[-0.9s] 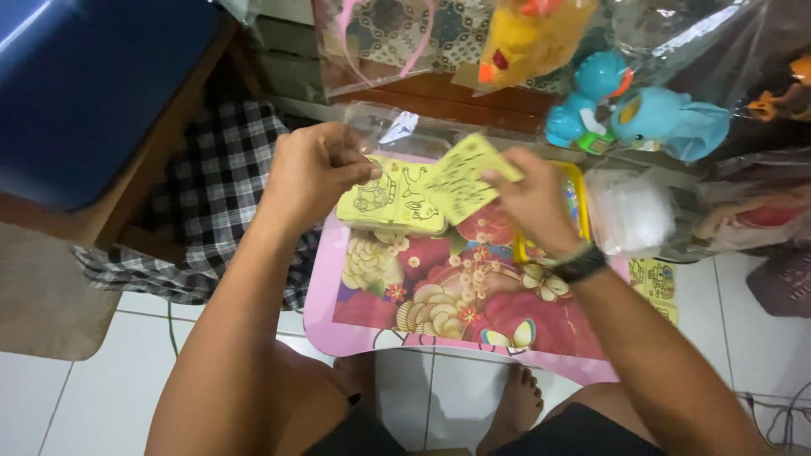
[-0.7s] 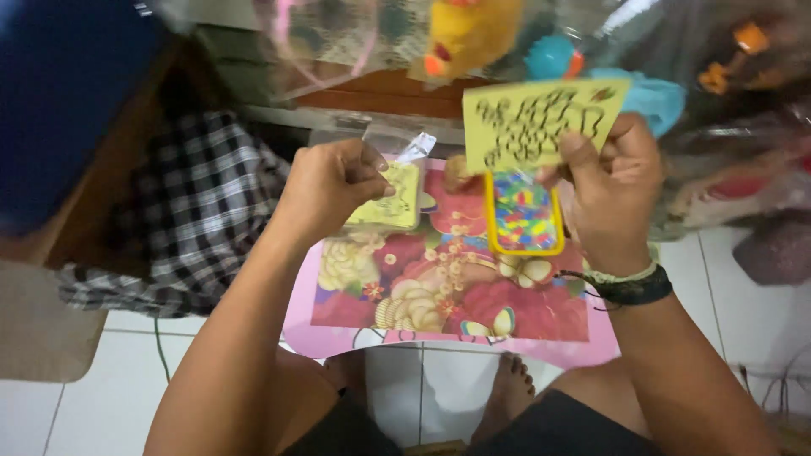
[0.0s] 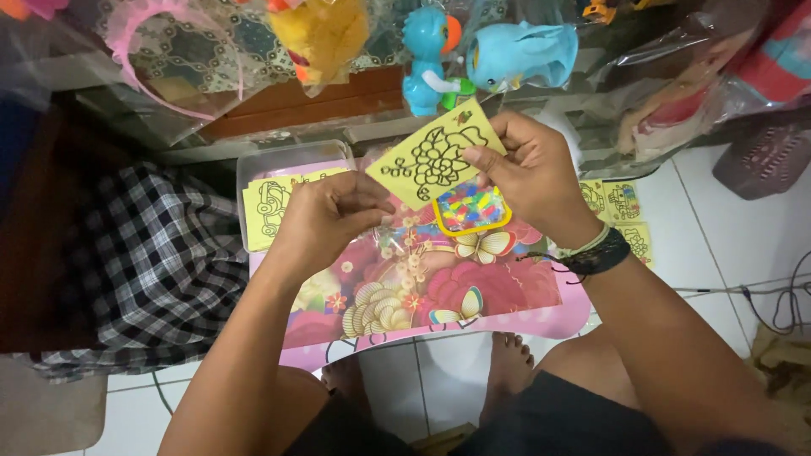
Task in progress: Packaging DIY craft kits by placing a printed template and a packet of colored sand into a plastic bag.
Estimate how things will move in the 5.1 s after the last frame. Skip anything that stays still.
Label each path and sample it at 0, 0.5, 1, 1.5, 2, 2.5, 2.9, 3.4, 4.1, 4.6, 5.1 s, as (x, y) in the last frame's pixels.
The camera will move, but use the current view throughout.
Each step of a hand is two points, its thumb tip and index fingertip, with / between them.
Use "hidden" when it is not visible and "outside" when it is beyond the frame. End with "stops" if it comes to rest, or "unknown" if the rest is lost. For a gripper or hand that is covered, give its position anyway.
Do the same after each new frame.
yellow grape-print template card: (437, 156) (389, 201) (369, 239) (387, 226) (354, 209) (343, 206) (362, 212) (380, 219) (385, 224) (379, 219) (385, 234)
clear plastic bag: (403, 231) (364, 254) (371, 230) (389, 211) (361, 188) (348, 185) (367, 193) (389, 206) (389, 211) (385, 206) (384, 223)
colored sand packet: hidden hidden hidden hidden hidden hidden (471, 140) (442, 173) (414, 199) (401, 223) (402, 241)
left hand: (389, 221)/(387, 203) (377, 235)/(360, 227) (380, 228)/(378, 196) (385, 245)/(380, 205) (346, 224)/(338, 202) (338, 226)/(331, 201) (351, 227)/(346, 208) (368, 238)/(365, 206) (378, 245)/(374, 214) (386, 235)/(380, 213) (387, 248)/(386, 218)
right hand: (465, 150)/(470, 146) (420, 187)/(421, 168) (389, 214)/(392, 203) (412, 195)/(414, 194) (472, 177)/(465, 163) (470, 166)/(464, 156) (455, 150)/(453, 134) (429, 186)/(421, 181) (416, 203)/(411, 189) (407, 196)/(404, 190) (397, 204)/(395, 204)

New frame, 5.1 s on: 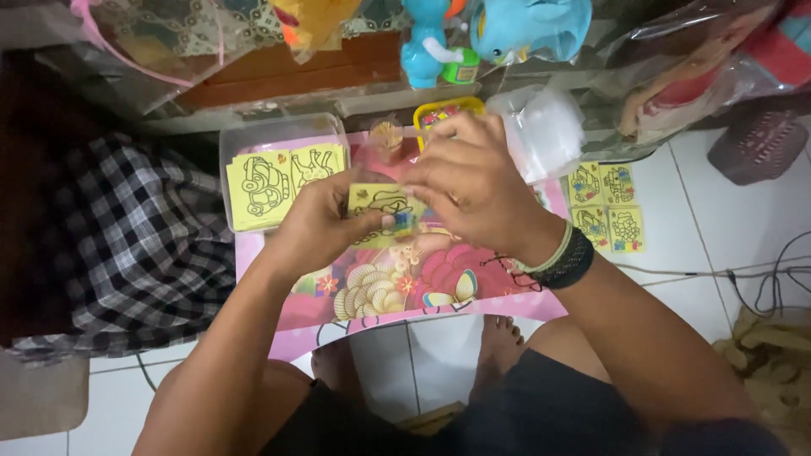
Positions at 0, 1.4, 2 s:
yellow grape-print template card: (384, 214) (266, 138) (339, 173)
clear plastic bag: (384, 203) (263, 108) (345, 154)
colored sand packet: (402, 222) (278, 156) (345, 185)
left hand: (386, 229)/(385, 197) (256, 153)/(248, 124) (323, 187)/(316, 170)
right hand: (400, 182)/(398, 183) (397, 117)/(399, 118) (462, 103)/(460, 96)

